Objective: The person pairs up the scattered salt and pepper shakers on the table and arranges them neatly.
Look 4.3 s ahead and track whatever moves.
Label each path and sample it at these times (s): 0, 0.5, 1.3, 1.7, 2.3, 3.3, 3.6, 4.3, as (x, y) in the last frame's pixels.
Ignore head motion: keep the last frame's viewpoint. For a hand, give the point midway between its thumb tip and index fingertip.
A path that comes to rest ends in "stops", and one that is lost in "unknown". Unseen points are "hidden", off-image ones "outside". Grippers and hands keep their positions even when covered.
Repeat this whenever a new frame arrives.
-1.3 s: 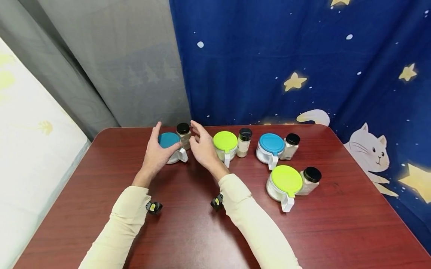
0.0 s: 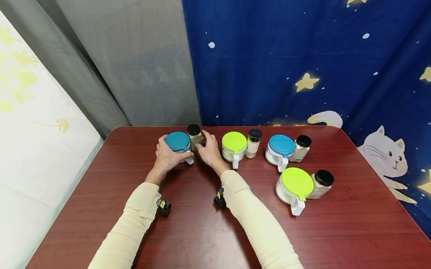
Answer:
black-capped pepper shaker: (195, 137) (196, 140) (196, 142) (198, 142) (198, 143) (197, 146) stops
right hand: (195, 136) (193, 141) (191, 143) (196, 142) (194, 144) (192, 147) stops

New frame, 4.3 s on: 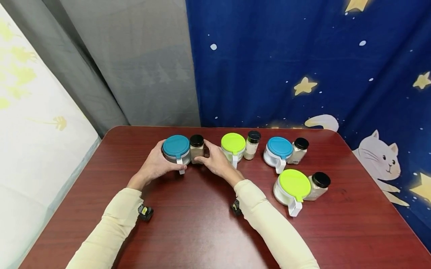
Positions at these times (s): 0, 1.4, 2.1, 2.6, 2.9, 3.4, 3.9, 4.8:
blue-lidded glass seasoning pot: (176, 150) (184, 168) (192, 177) (200, 182) (207, 184) (219, 183) (228, 183) (236, 184)
black-capped pepper shaker: (197, 148) (208, 166) (215, 174) (224, 180) (230, 182) (242, 183) (251, 182) (259, 183)
left hand: (173, 152) (180, 171) (189, 180) (198, 185) (204, 186) (216, 187) (225, 186) (233, 187)
right hand: (192, 149) (202, 167) (210, 175) (218, 181) (224, 183) (236, 182) (245, 183) (254, 184)

